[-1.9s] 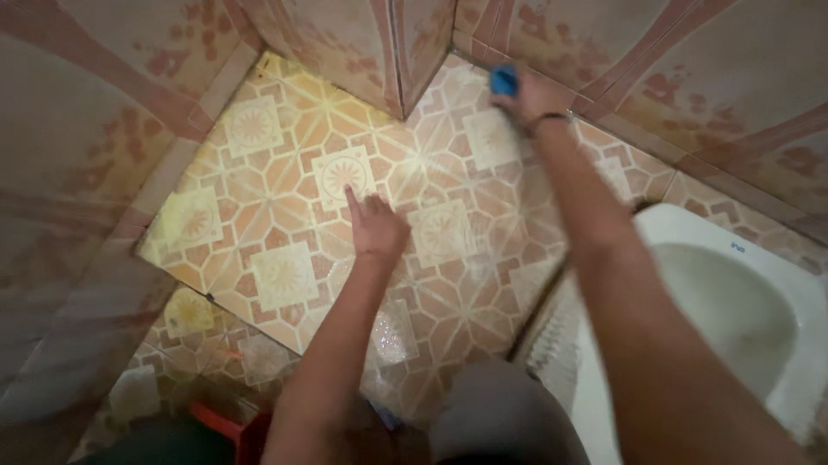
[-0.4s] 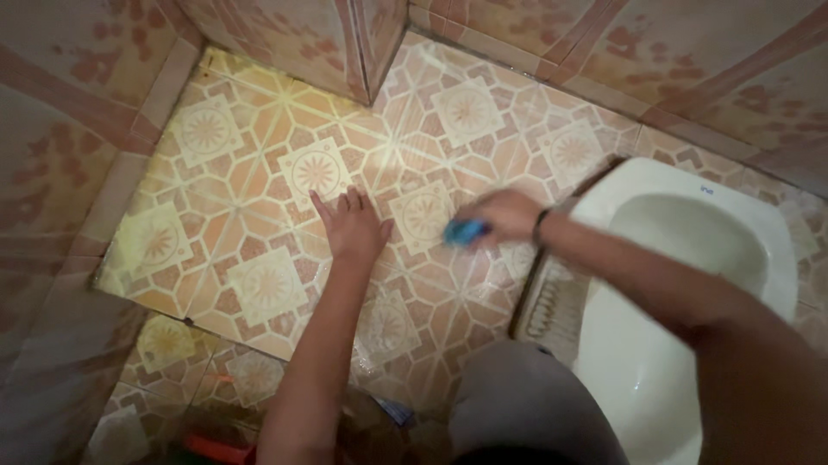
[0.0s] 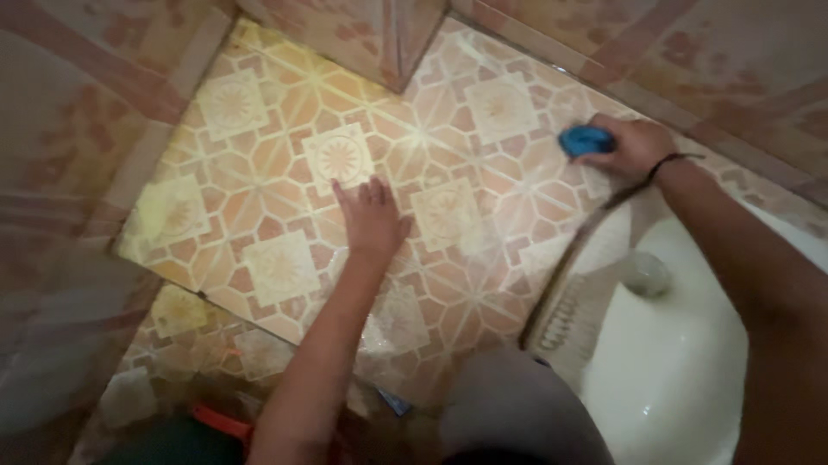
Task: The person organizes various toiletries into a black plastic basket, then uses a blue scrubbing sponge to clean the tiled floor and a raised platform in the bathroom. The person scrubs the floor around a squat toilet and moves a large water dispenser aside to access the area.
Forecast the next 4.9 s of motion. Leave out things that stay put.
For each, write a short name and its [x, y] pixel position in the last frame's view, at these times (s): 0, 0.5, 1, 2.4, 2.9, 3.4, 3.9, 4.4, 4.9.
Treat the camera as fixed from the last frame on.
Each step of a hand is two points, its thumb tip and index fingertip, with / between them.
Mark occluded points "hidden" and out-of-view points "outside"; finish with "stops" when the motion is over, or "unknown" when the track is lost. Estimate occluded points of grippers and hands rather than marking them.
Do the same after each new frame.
blue scrub brush: [587, 141] [448, 32] [387, 121] [393, 96] [329, 51] [221, 77] [256, 41] [239, 75] [145, 212]
left hand: [408, 220]/[380, 181] [410, 218]/[382, 183] [410, 218]/[381, 180] [294, 267]/[277, 230] [274, 279]/[256, 241] stops
right hand: [570, 170]/[577, 136] [436, 52]/[460, 25] [391, 137]/[399, 111] [370, 95]/[362, 77] [300, 41]/[305, 41] [192, 98]/[187, 89] [234, 61]/[236, 45] [203, 100]/[210, 74] [143, 242]/[114, 220]

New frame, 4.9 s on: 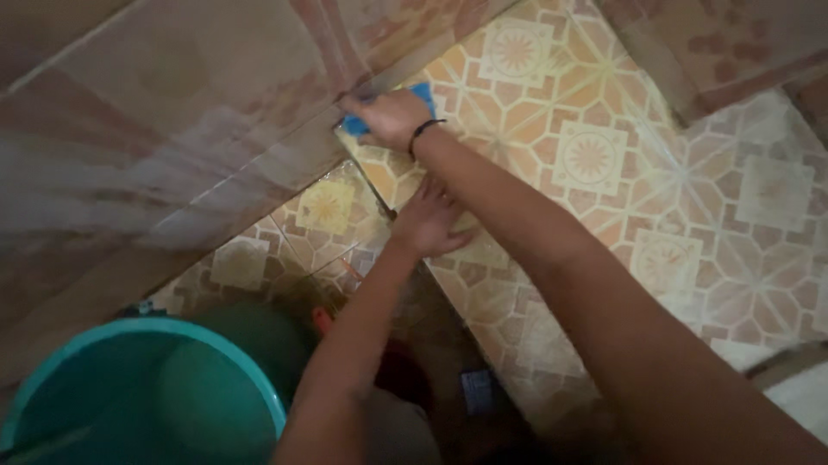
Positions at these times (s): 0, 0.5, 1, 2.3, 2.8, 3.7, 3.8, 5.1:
blue scrub brush: [386, 110] [491, 47] [359, 124] [729, 286] outside [674, 459] [667, 423] [636, 454]
left hand: [474, 233]/[474, 188] [474, 229]/[479, 189] [472, 231]/[473, 184] [479, 229]/[488, 192] [471, 226]/[478, 196] [678, 388]/[692, 374] [678, 386]/[693, 369] [661, 359]/[668, 336]
right hand: [367, 137]/[356, 103] [452, 73]/[455, 42] [340, 150]/[325, 129] [687, 295]/[715, 270] [641, 462]/[680, 454] [649, 461]/[685, 450] [650, 423]/[677, 411] [623, 452]/[651, 442]

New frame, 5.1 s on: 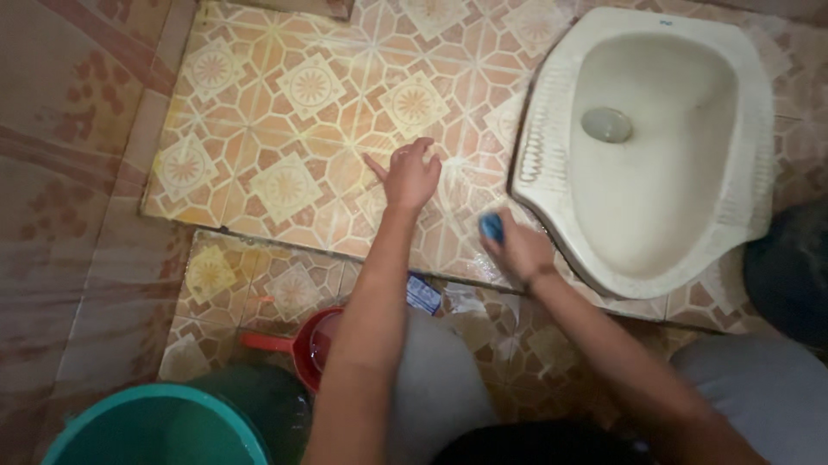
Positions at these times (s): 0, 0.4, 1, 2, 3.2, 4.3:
blue scrub brush: [493, 230] [459, 229] [350, 157] [427, 140] [429, 142] [664, 258]
left hand: [436, 159]/[431, 143] [428, 152]/[421, 135] [308, 205]/[298, 186] [314, 207]/[289, 184] [326, 189]/[307, 164] [459, 180]/[447, 143]
right hand: [483, 236]/[496, 214] [407, 230]/[411, 211] [344, 177]/[356, 149] [406, 173]/[423, 140] [423, 169]/[425, 136] [645, 270]/[663, 241]

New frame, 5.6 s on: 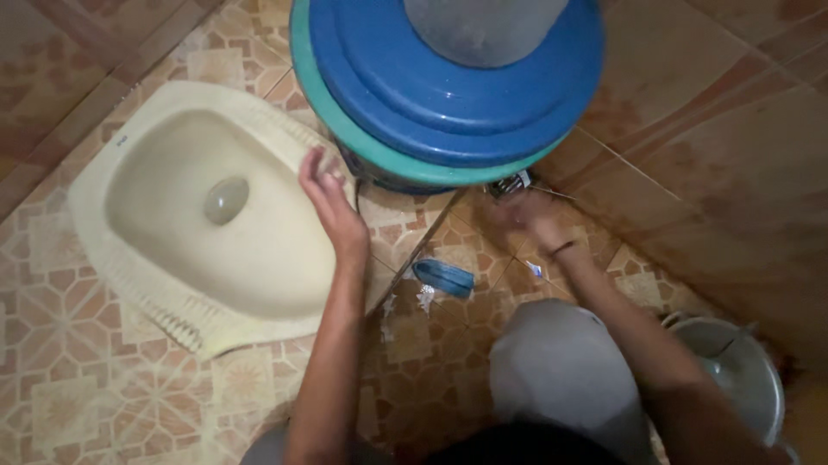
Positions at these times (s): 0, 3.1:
right hand: [509, 208]/[496, 204] [694, 147]/[645, 128]

